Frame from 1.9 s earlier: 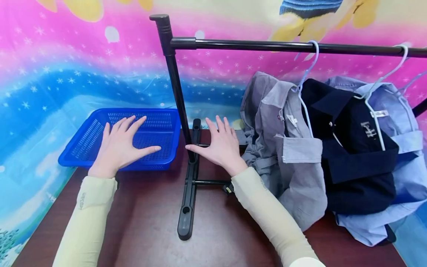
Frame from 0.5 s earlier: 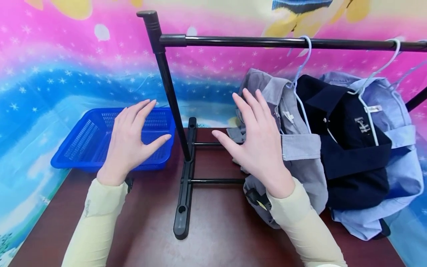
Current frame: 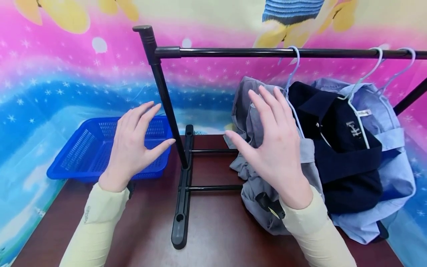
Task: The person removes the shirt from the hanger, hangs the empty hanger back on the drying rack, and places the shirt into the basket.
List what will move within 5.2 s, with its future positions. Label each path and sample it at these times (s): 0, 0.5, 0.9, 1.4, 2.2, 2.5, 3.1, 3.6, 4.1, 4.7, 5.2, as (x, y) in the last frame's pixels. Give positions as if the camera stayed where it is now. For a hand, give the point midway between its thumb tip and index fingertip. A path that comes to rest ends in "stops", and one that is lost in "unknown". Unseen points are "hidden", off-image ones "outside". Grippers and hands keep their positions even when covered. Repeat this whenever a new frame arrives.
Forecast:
grey button-up shirt: (260, 159) (260, 159) (260, 159) (260, 159) (260, 159) (260, 159) (269, 156) (271, 149) (272, 144) (267, 142) hidden
light blue wire hanger: (287, 93) (287, 93) (287, 93) (287, 93) (287, 93) (287, 93) (287, 95) (294, 89) (301, 83) (304, 84) hidden
left hand: (168, 125) (177, 117) (185, 108) (195, 89) (227, 72) (226, 65) (222, 49) (222, 48) unknown
right hand: (242, 114) (268, 105) (280, 99) (282, 96) (283, 96) (285, 93) (297, 87) (305, 82) (310, 75) (316, 77) unknown

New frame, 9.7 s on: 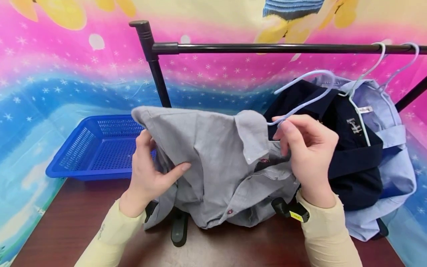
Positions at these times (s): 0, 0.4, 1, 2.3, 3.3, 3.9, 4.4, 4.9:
grey button-up shirt: (217, 167) (212, 185) (209, 194) (214, 196) (211, 195) stops
light blue wire hanger: (272, 125) (247, 141) (225, 154) (206, 153) (206, 153) (206, 153) (208, 154) (212, 155)
left hand: (173, 147) (152, 147) (181, 153) (194, 165) (189, 160) (187, 159) (192, 163) (197, 167)
right hand: (284, 122) (256, 139) (230, 154) (244, 148) (249, 167) (246, 164) (236, 163) (222, 162)

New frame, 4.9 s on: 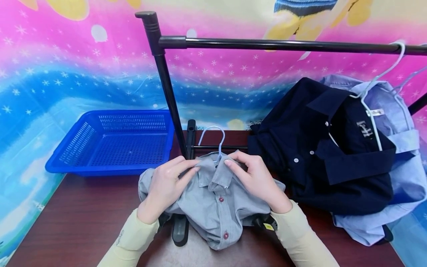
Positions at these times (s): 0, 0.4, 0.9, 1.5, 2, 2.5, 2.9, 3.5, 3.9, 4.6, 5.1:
grey button-up shirt: (213, 199) (213, 199) (213, 197) (216, 192) (217, 187) (219, 192) (220, 192) (219, 186) stops
light blue wire hanger: (220, 156) (221, 158) (231, 157) (247, 151) (252, 151) (250, 151) (256, 149) (260, 146) (260, 146) (260, 145) (267, 143)
left hand: (201, 166) (202, 168) (195, 166) (182, 159) (178, 156) (191, 162) (187, 160) (177, 151) (177, 154) (179, 155) (174, 153)
right hand: (227, 163) (226, 164) (238, 158) (253, 154) (261, 151) (252, 152) (255, 151) (260, 148) (260, 147) (259, 148) (267, 145)

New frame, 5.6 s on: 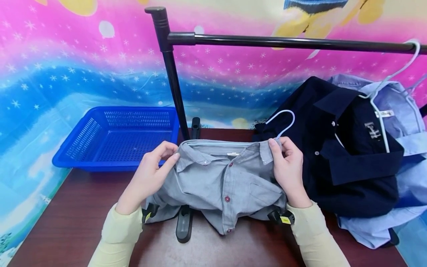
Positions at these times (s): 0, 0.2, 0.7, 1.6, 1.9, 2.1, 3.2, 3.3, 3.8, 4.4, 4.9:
grey button-up shirt: (223, 184) (223, 184) (222, 187) (226, 186) (230, 191) (231, 193) (232, 197) (232, 197) (232, 197) (232, 197) (235, 190)
light blue wire hanger: (273, 142) (271, 143) (269, 145) (270, 145) (267, 148) (265, 150) (255, 148) (266, 140) (284, 122) (317, 106) (337, 105)
left hand: (180, 155) (181, 157) (184, 154) (199, 165) (222, 184) (229, 198) (227, 204) (226, 204) (226, 201) (222, 194) (215, 166)
right hand: (274, 144) (272, 145) (269, 146) (277, 139) (275, 139) (273, 138) (275, 137) (283, 130) (313, 114) (353, 101) (378, 100)

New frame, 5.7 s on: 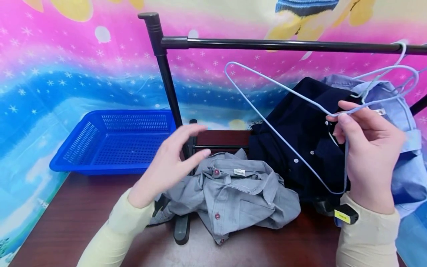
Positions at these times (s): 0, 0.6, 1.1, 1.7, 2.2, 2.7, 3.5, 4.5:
light blue wire hanger: (315, 124) (308, 124) (303, 125) (305, 114) (309, 101) (299, 88) (284, 98) (290, 102)
left hand: (211, 140) (226, 87) (235, 58) (235, 39) (237, 37) (237, 37) (237, 36) (236, 43)
right hand: (345, 111) (336, 111) (325, 110) (323, 96) (327, 81) (315, 70) (294, 83) (309, 75)

